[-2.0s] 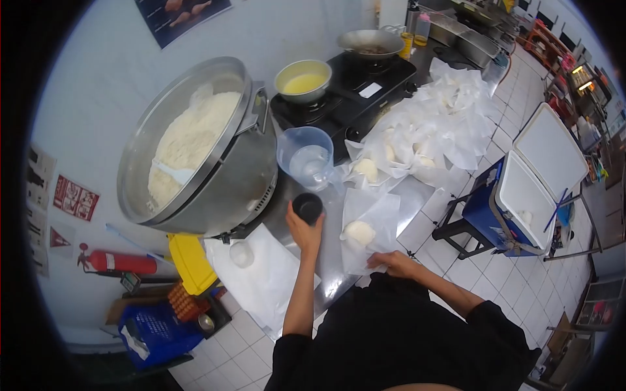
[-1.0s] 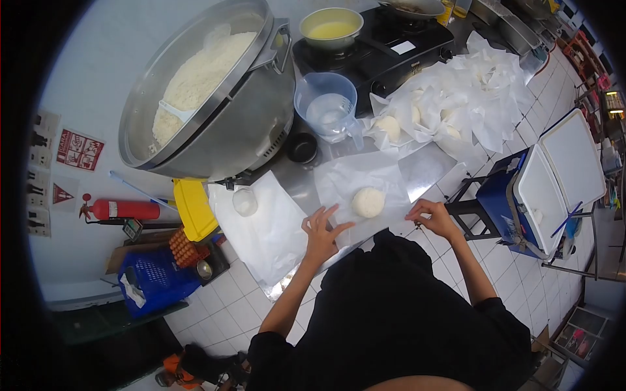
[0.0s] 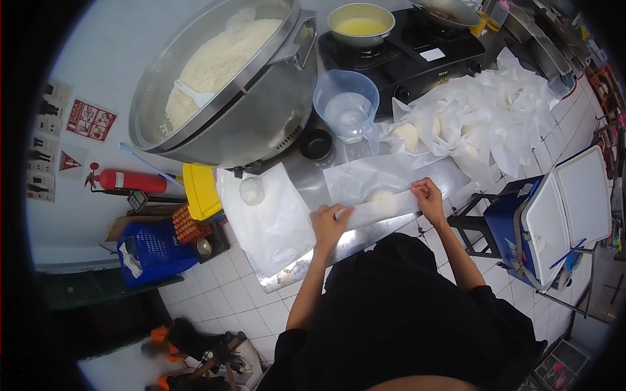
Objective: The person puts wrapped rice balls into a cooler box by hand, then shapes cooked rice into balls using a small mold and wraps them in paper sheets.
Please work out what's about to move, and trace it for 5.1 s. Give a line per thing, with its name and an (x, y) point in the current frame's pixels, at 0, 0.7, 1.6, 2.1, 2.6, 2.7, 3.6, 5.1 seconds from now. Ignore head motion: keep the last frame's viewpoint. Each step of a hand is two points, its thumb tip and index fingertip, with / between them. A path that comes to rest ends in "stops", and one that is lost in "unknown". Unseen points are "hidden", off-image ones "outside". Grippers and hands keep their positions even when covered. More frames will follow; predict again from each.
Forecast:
rice ball with white paper wrapper: (380, 201) (380, 195) (382, 203) (381, 203) (381, 200) (381, 200) (364, 208) (255, 219)
rice ball with white paper wrapper: (405, 136) (405, 136) (405, 136) (405, 136) (405, 136) (405, 136) hidden (390, 183)
left hand: (350, 209)/(343, 207) (388, 218)/(393, 200) (356, 217)/(361, 212) (360, 216)/(364, 207) (363, 206)/(364, 202) (362, 205)/(362, 201) (374, 210)/(356, 200) (339, 217)/(337, 200)
right hand: (413, 189)/(414, 187) (391, 167)/(392, 153) (414, 210)/(409, 204) (405, 210)/(399, 201) (396, 198)/(392, 181) (397, 197)/(391, 180) (374, 210)/(369, 202) (403, 230)/(392, 226)

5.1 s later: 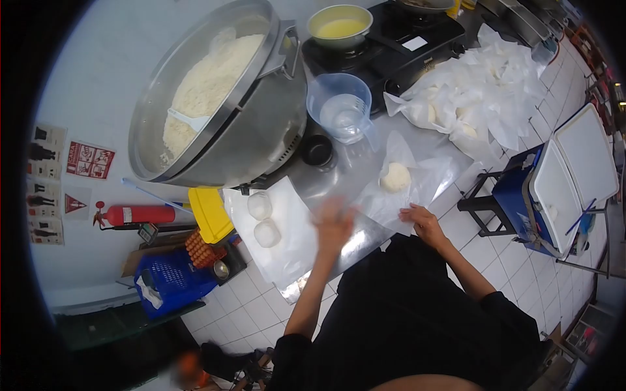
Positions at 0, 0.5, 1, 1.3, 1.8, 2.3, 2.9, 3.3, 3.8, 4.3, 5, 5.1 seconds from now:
rice ball with white paper wrapper: (395, 177) (398, 196) (397, 193) (397, 192) (398, 189) (398, 188) (396, 189) (397, 194) (395, 197) (399, 197) (395, 191) (395, 191)
left hand: (350, 218)/(347, 202) (371, 220)/(369, 218) (366, 206)/(358, 211) (356, 198)/(353, 208) (410, 215)/(411, 196) (407, 207)/(407, 187) (373, 193)/(380, 186) (368, 201)/(375, 194) (366, 201)/(374, 195) (380, 206)/(381, 202) (376, 199)/(378, 191) (378, 195)/(378, 184)
right hand: (416, 221)/(404, 219) (438, 194)/(438, 199) (437, 183)/(437, 191) (434, 177)/(434, 184) (435, 182)/(437, 183) (406, 186)/(408, 184) (417, 198)/(406, 189) (430, 201)/(422, 195) (424, 212)/(412, 200) (423, 202)/(417, 190) (406, 183)/(395, 167) (405, 186)/(392, 168)

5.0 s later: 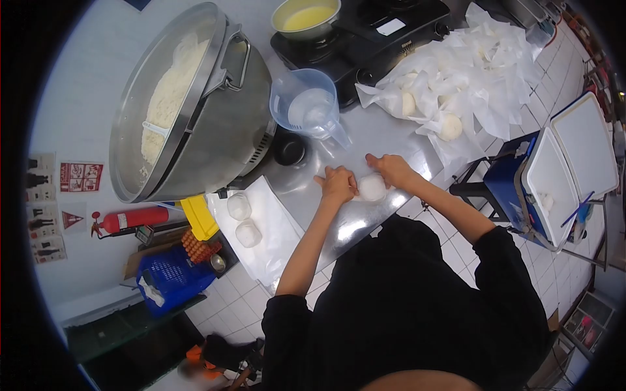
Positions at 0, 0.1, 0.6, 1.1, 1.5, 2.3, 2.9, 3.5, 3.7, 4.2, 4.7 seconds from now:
rice ball with white paper wrapper: (371, 188) (371, 188) (362, 201) (325, 212) (300, 228) (265, 264) stops
rice ball with white paper wrapper: (407, 104) (407, 104) (407, 104) (407, 104) (407, 104) (399, 104) (379, 184) (373, 201) (371, 198) (369, 197) (361, 200)
left hand: (352, 196)/(353, 188) (354, 191)/(352, 181) (352, 200)/(352, 194) (313, 204)/(318, 209) (276, 221)/(285, 222) (276, 232)/(270, 231) (340, 216)/(348, 204) (328, 205)/(330, 215) (325, 201)/(327, 210) (369, 225)/(380, 209) (367, 222)/(376, 204)
right hand: (383, 178)/(371, 162) (382, 181)/(367, 164) (369, 207)/(356, 191) (334, 211)/(321, 197) (305, 226)/(295, 204) (389, 130)/(389, 111) (413, 223)/(403, 217) (416, 193)/(413, 204) (411, 191)/(408, 199) (406, 185)/(413, 173) (380, 195)/(375, 192)

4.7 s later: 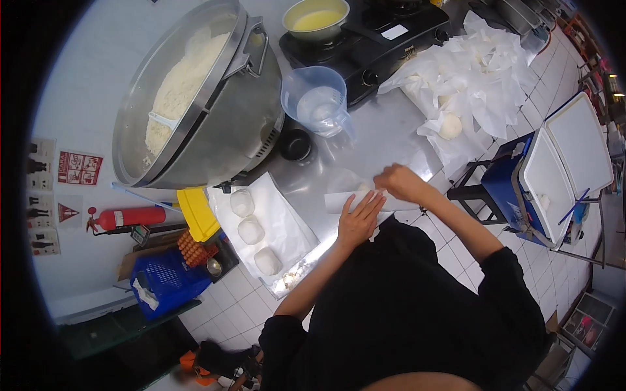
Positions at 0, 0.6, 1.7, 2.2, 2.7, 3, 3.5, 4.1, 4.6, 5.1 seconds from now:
rice ball with white paper wrapper: (366, 195) (370, 193) (376, 193) (373, 193) (373, 191) (372, 187) (358, 200) (328, 212) (302, 213) (274, 208)
left hand: (372, 216)/(383, 198) (314, 191)/(317, 187) (365, 215)/(371, 204) (353, 198)/(354, 187) (355, 195)/(354, 193) (354, 181)/(354, 181) (349, 187)/(349, 186) (310, 206)/(327, 202) (294, 207)/(291, 207) (269, 194)/(264, 209)
right hand: (386, 189)/(381, 186) (392, 205)/(384, 197) (399, 210)/(390, 197) (393, 199)/(390, 187) (388, 187)/(386, 174) (382, 182)/(372, 164) (367, 209)/(354, 184) (336, 199)/(323, 186) (306, 198)/(299, 186) (386, 169)/(397, 143)

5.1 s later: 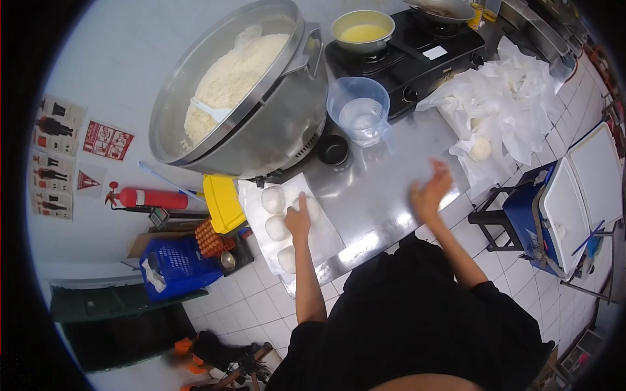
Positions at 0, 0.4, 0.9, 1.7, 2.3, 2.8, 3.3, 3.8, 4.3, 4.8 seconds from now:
rice ball with white paper wrapper: (479, 149) (476, 152) (395, 190) (397, 207) (399, 202) (396, 202) (391, 206) (393, 207) stops
left hand: (302, 194)/(294, 209) (314, 191)/(299, 181) (379, 210)/(370, 198) (377, 241)/(377, 235) (367, 204)/(363, 197) (402, 225)/(406, 205) (399, 212)/(402, 204) (361, 206)/(368, 196) (386, 241)/(398, 217) (389, 232)/(383, 220)
right hand: (418, 183)/(431, 159) (457, 178)/(457, 160) (411, 230)/(397, 218) (436, 224)/(431, 218) (423, 196)/(427, 198) (397, 172)/(392, 151) (415, 202)/(411, 202) (420, 210)/(414, 209) (420, 214)/(416, 211) (421, 211)/(411, 202)

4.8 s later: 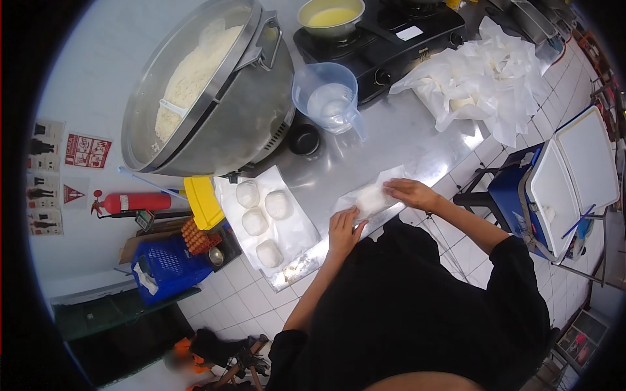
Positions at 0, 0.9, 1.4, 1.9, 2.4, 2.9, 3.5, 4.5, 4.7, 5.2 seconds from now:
rice ball with white paper wrapper: (371, 198) (367, 196) (367, 194) (362, 201) (346, 206) (311, 227) (296, 236) stops
rice ball with white paper wrapper: (462, 105) (462, 105) (462, 105) (462, 105) (462, 105) (462, 105) (464, 103) (387, 168) (397, 164) (395, 166)
left hand: (365, 222)/(358, 209) (351, 200)/(351, 197) (349, 186)/(348, 170) (358, 203)/(349, 197) (350, 197)/(343, 204) (291, 213)/(305, 222) (339, 189)/(336, 181) (382, 212)/(369, 217) (372, 198)/(367, 188) (380, 215)/(369, 195)
right hand: (399, 198)/(387, 189) (380, 186)/(370, 176) (380, 188)/(352, 172) (371, 203)/(351, 188) (357, 198)/(342, 183) (321, 225)/(312, 205) (448, 129)/(440, 115) (431, 183)/(423, 181) (441, 164)/(431, 156) (433, 199)/(426, 199)

